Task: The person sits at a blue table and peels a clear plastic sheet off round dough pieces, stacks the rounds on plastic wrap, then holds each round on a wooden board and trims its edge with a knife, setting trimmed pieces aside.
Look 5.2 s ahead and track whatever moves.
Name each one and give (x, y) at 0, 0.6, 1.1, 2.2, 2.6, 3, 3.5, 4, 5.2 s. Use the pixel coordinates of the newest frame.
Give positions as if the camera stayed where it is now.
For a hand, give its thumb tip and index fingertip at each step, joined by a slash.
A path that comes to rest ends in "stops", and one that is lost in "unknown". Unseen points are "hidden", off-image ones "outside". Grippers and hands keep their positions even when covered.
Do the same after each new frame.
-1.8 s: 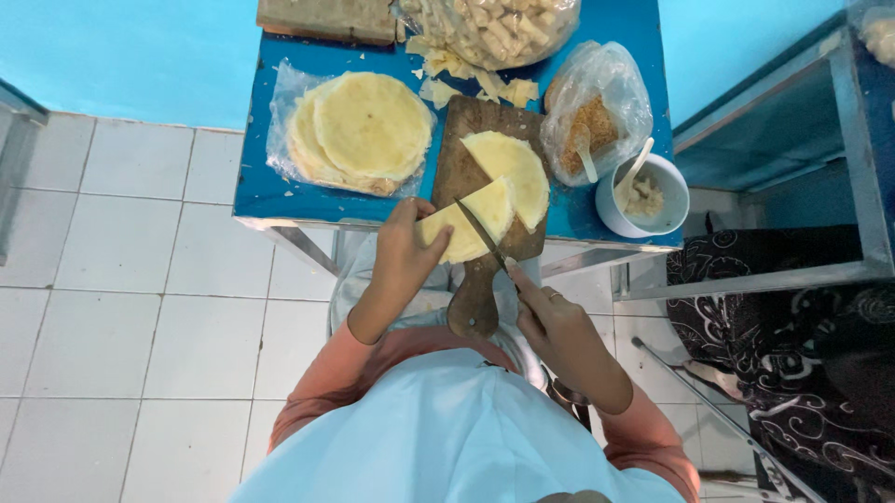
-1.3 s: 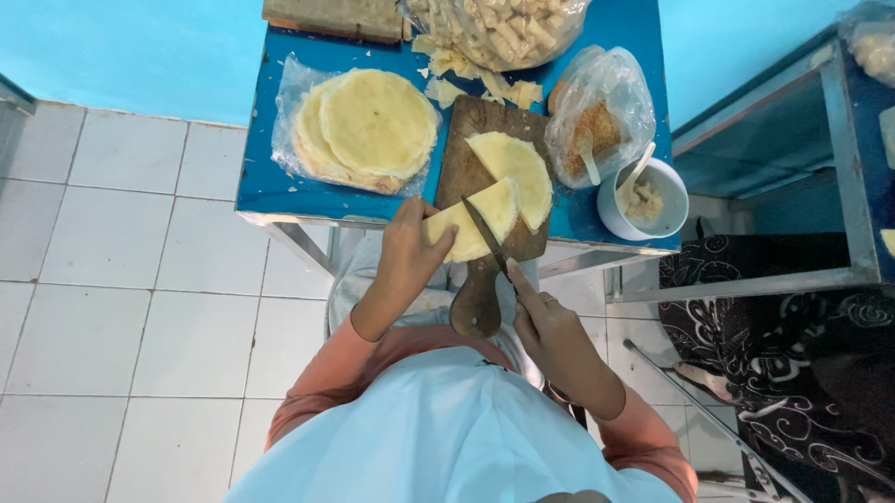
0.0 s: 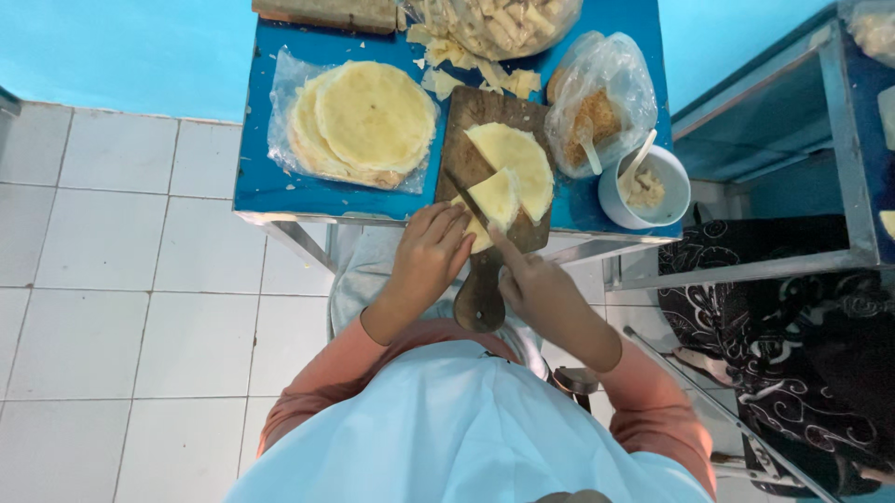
kitchen knife with wooden handle: (489, 231) (499, 252) (500, 251) (498, 257) (546, 317) (552, 275) (539, 270) (576, 258) (576, 253)
cut stack of yellow dough sheets: (480, 210) (481, 211) (481, 209) (478, 212) (481, 218) (475, 213) (460, 211) (491, 203) (481, 120)
left hand: (470, 240)/(467, 216) (468, 239)/(466, 213) (463, 239)/(466, 218) (462, 237)/(464, 221) (456, 235)/(450, 202) (452, 230)/(436, 196) (435, 203)/(431, 189) (472, 188)/(463, 175) (473, 113)/(473, 78)
right hand: (507, 278)/(500, 223) (521, 303)/(514, 253) (517, 306)/(511, 254) (516, 313)/(512, 263) (571, 371)/(561, 316) (564, 322)/(568, 273) (552, 313)/(554, 268) (584, 304)/(594, 260) (581, 298)/(593, 253)

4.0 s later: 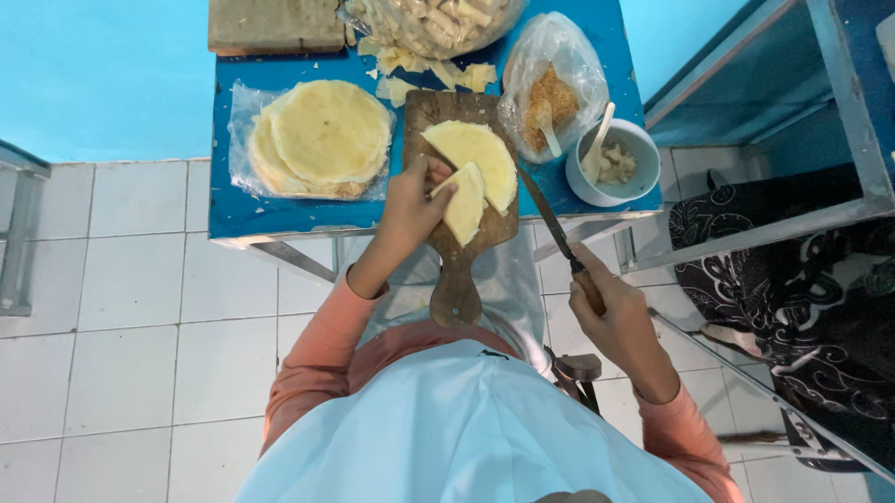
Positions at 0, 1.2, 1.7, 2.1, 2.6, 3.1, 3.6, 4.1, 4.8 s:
kitchen knife with wooden handle: (562, 243) (562, 238) (559, 240) (562, 238) (573, 232) (574, 234) (573, 232) (574, 230) (505, 242)
cut stack of yellow dough sheets: (463, 200) (438, 121) (436, 96) (424, 94) stops
half-round stack of yellow dough sheets: (478, 154) (478, 154) (478, 154) (486, 164) (485, 169) (486, 171) (483, 161) (469, 181) (458, 198)
left hand: (454, 187)/(443, 175) (441, 114)/(436, 80) (426, 84)/(424, 45) (480, 174)/(503, 144) (481, 173)/(504, 158) (478, 169)/(492, 162) (470, 164)/(484, 154) (443, 164)/(430, 136) (436, 215)/(434, 184)
right hand: (576, 288)/(580, 243) (573, 282)/(578, 236) (570, 283)/(574, 237) (574, 283)/(576, 236) (582, 278)/(590, 233) (582, 277)/(588, 231) (582, 278)/(588, 229) (583, 273)/(589, 228) (525, 284)/(516, 234)

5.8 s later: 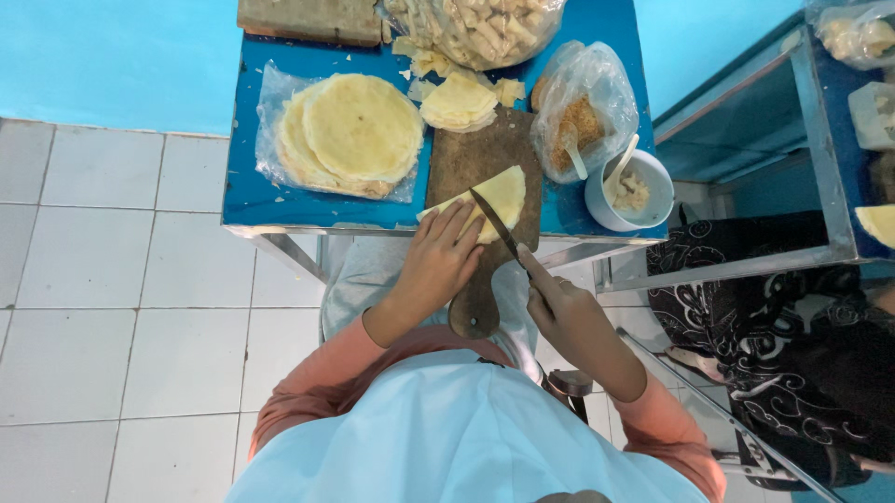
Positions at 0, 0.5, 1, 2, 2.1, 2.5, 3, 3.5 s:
kitchen knife with wooden handle: (515, 251) (512, 246) (499, 236) (501, 248) (506, 261) (503, 254) (509, 266) (501, 258)
left hand: (479, 251)/(479, 217) (479, 253)/(481, 222) (475, 255)/(478, 226) (471, 254)/(474, 230) (471, 253)/(474, 231) (466, 256)/(473, 230) (472, 237)/(500, 207) (469, 239)/(497, 207)
right hand: (534, 296)/(529, 245) (526, 293)/(517, 239) (513, 289)/(510, 236) (516, 305)/(511, 256) (518, 307)/(514, 259) (519, 307)/(513, 260) (525, 320)/(522, 272) (514, 314)/(516, 263)

